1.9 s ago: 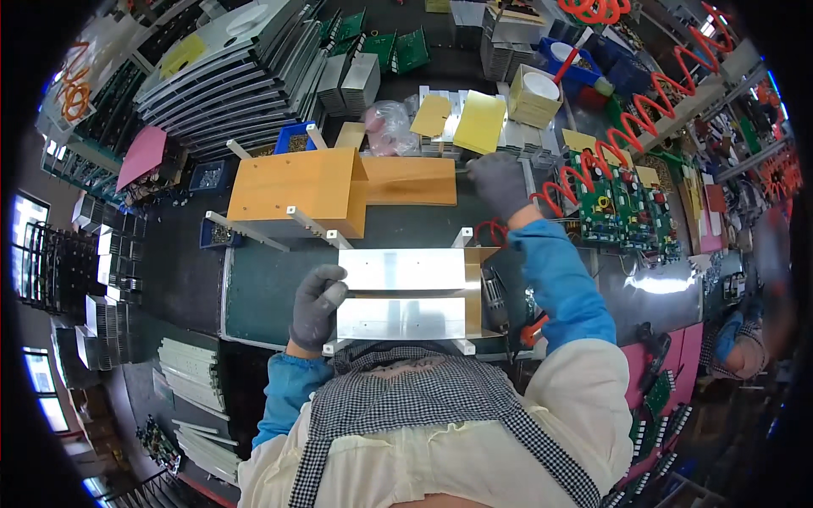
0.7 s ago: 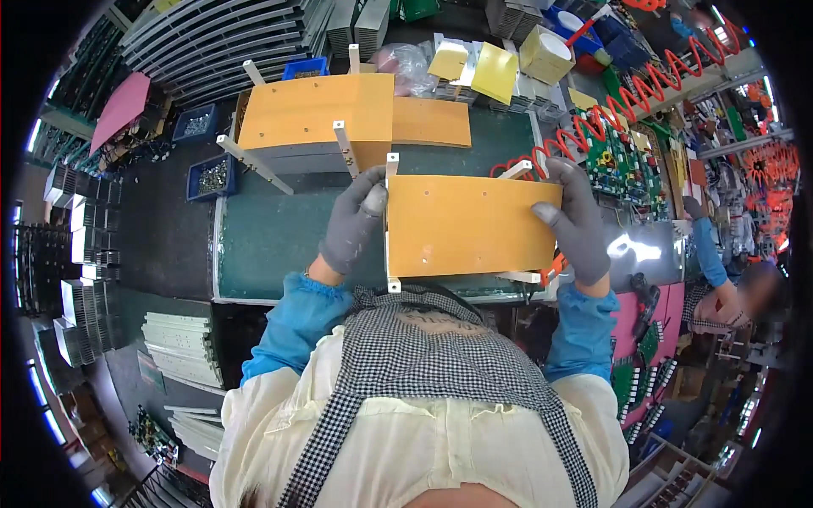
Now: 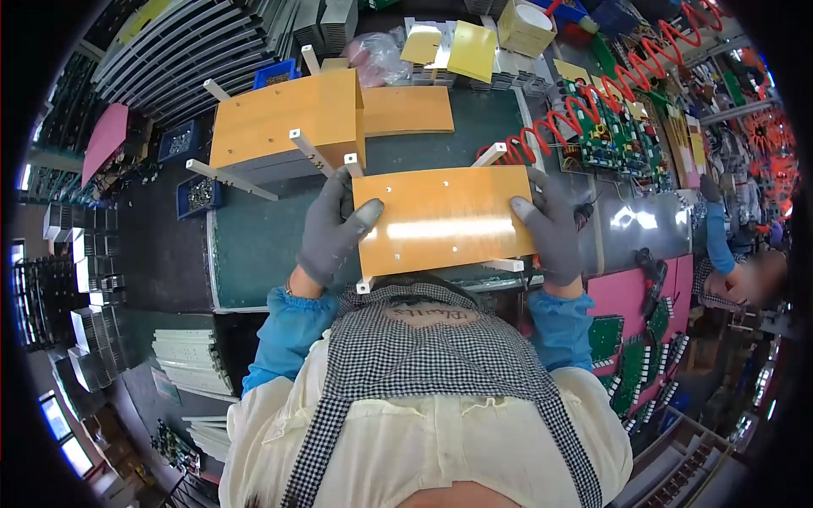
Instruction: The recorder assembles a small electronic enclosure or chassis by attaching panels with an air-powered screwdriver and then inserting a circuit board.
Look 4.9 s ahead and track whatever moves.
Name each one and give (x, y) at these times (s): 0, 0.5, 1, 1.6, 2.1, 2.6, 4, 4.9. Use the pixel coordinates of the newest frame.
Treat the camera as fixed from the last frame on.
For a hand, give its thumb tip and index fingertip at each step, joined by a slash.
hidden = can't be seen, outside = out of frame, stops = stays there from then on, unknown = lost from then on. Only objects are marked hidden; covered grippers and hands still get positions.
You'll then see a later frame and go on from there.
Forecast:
left hand: (376, 206)/(361, 171) (382, 220)/(359, 168) (381, 215)/(357, 168) (375, 217)/(352, 179) (373, 217)/(355, 182) (373, 215)/(354, 180) (208, 191)/(208, 188) (191, 183)/(194, 189)
right hand: (520, 204)/(522, 171) (510, 207)/(512, 172) (506, 214)/(503, 183) (504, 214)/(503, 182) (504, 215)/(502, 182) (545, 195)/(550, 161) (450, 241)/(426, 216) (435, 240)/(418, 217)

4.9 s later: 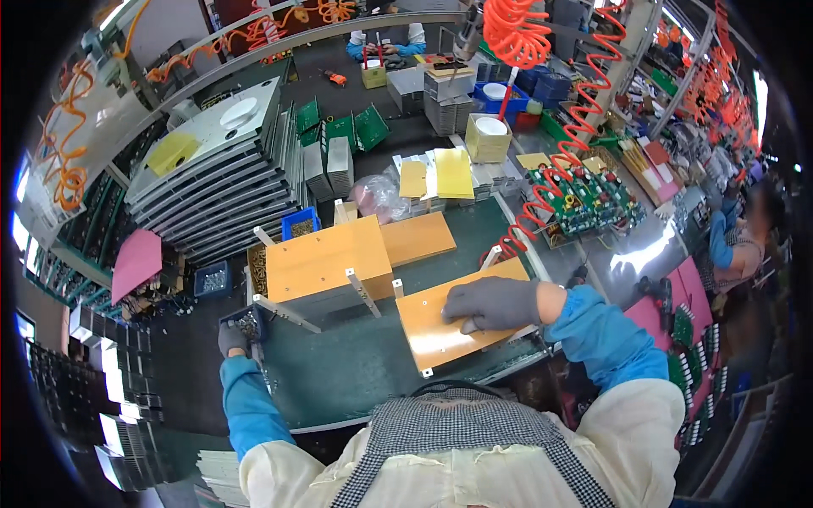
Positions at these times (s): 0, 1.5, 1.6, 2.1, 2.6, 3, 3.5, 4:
orange rectangular panel: (457, 317) (473, 315) (469, 316) (482, 309) (486, 313) (474, 309) (456, 325) (481, 323)
silver pneumatic screwdriver: hidden hidden hidden hidden (520, 299) (642, 245) (583, 286) (556, 292)
left hand: (229, 318)/(232, 324) (436, 299)/(441, 292) (439, 303)/(446, 295) (450, 308)/(454, 297) (440, 308)/(443, 296) (427, 294)/(430, 294) (421, 285)/(425, 295) (418, 284)/(425, 281)
right hand: (467, 332)/(450, 319) (477, 334)/(456, 318) (495, 323)/(474, 305) (513, 319)/(524, 292) (522, 317)/(532, 303) (621, 270)/(626, 246) (526, 285)/(552, 242) (501, 292)/(522, 255)

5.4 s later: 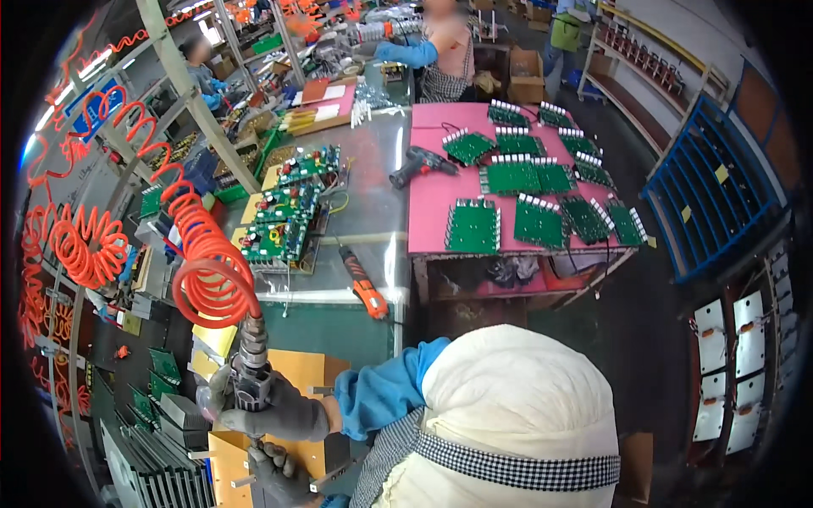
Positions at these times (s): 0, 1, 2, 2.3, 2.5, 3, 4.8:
orange rectangular panel: (299, 406) (297, 409) (304, 411) (301, 443) (295, 433) (295, 433) (297, 425)
silver pneumatic screwdriver: (252, 378) (249, 366) (260, 382) (274, 372) (264, 384) (254, 379) (155, 391)
right hand: (229, 418)/(215, 387) (224, 401)/(221, 384) (235, 420)/(221, 397) (242, 408)/(233, 397) (243, 391)/(227, 375) (227, 373)/(216, 349) (185, 433)/(174, 405)

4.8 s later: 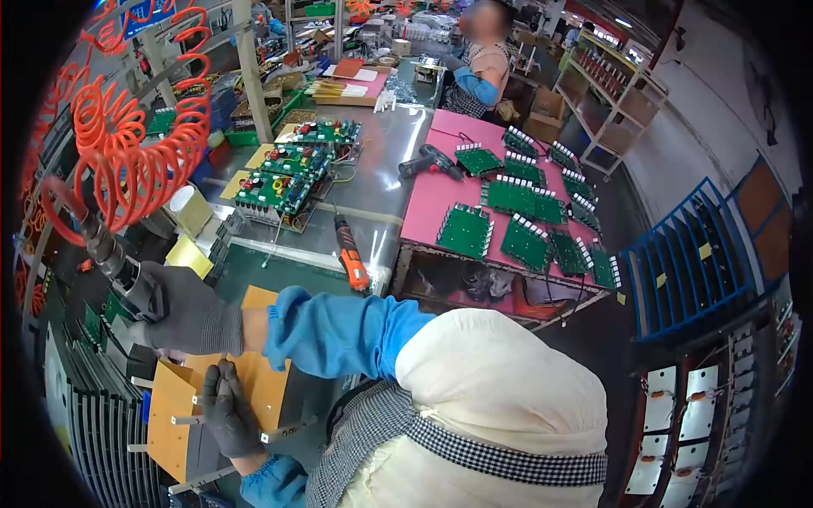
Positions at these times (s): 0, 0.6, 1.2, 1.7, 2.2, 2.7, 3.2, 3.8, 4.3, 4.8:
orange rectangular panel: (260, 368) (266, 349) (265, 351) (270, 346) (268, 345) (267, 350) (267, 347) (243, 392) (243, 392) (251, 385)
silver pneumatic screwdriver: (130, 282) (180, 300) (193, 303) (208, 299) (207, 307) (201, 303) (207, 295) (213, 331) (211, 366) (198, 378)
left hand: (219, 382)/(214, 367) (197, 383)/(213, 379) (187, 388)/(213, 382) (183, 387)/(212, 383) (185, 385)/(211, 378) (187, 383)/(212, 381) (194, 381)/(212, 371) (193, 379)/(221, 361) (200, 384)/(215, 366) (248, 412)/(258, 409)
right hand: (147, 338)/(145, 305) (160, 344)/(156, 317) (166, 347)/(155, 310) (174, 343)/(167, 303) (176, 346)/(168, 312) (173, 347)/(166, 313) (177, 338)/(171, 307) (205, 364)/(180, 336) (212, 401)/(179, 371) (209, 419)/(176, 394)

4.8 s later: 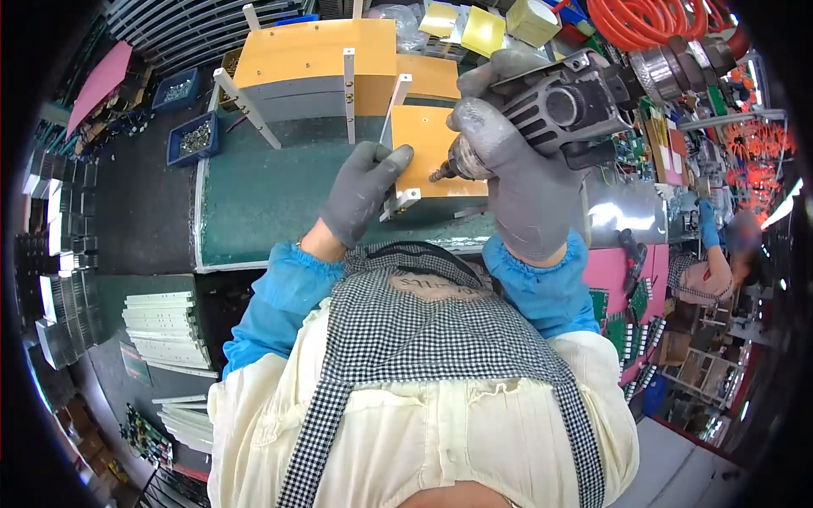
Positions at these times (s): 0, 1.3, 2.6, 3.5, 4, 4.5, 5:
metal chassis with white corner posts: (442, 197) (439, 197) (461, 190) stops
silver pneumatic screwdriver: (553, 112) (522, 88) (585, 88) (497, 16) (579, 35) (587, 68) (616, 86)
left hand: (403, 151)/(402, 161) (392, 162)/(393, 167) (375, 97)/(393, 122) (363, 156)/(365, 148) (346, 127)/(358, 108) (406, 146)/(390, 97) (443, 162)/(476, 111)
right hand: (466, 120)/(490, 63) (444, 103)/(461, 66) (550, 51)/(568, 30) (435, 25)/(461, 2) (550, 4)/outside (557, 30)/(557, 1) (606, 50)/(599, 31)

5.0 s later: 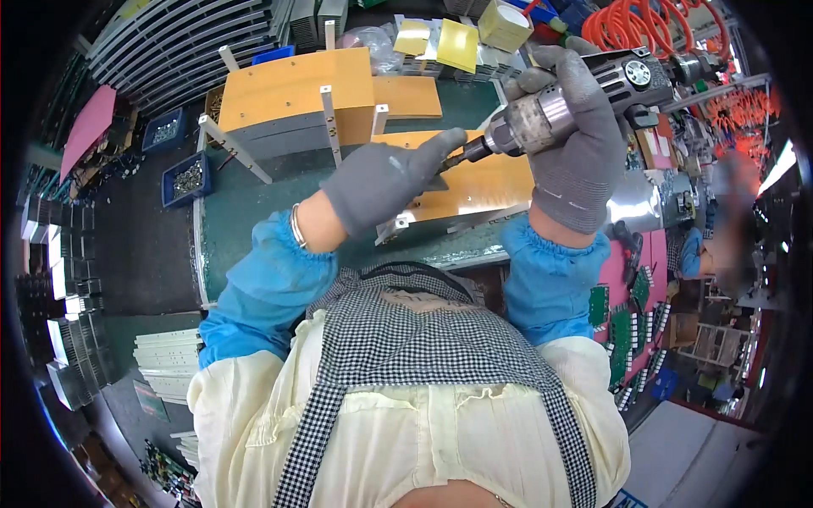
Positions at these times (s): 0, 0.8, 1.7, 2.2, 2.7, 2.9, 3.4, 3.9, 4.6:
orange rectangular panel: (464, 182) (460, 177) (452, 180) (466, 172) (466, 168) (465, 170) (480, 178) (455, 171) (455, 171)
silver pneumatic screwdriver: (584, 99) (589, 146) (578, 139) (661, 105) (508, 181) (500, 177) (506, 173) (524, 193) (524, 193)
left hand: (428, 187)/(454, 134) (455, 187)/(480, 153) (451, 187)/(473, 153) (434, 178)/(458, 144) (433, 176)/(452, 141) (432, 176)/(450, 142) (439, 177)/(450, 140) (310, 200)/(314, 191) (336, 259)/(333, 252)
right hand: (571, 65)/(564, 41) (531, 137)/(548, 109) (520, 135)/(537, 108) (606, 105)/(650, 88) (501, 186)/(506, 174) (496, 185)/(496, 176) (493, 176)/(492, 172) (525, 171)/(517, 165) (495, 209)/(489, 202)

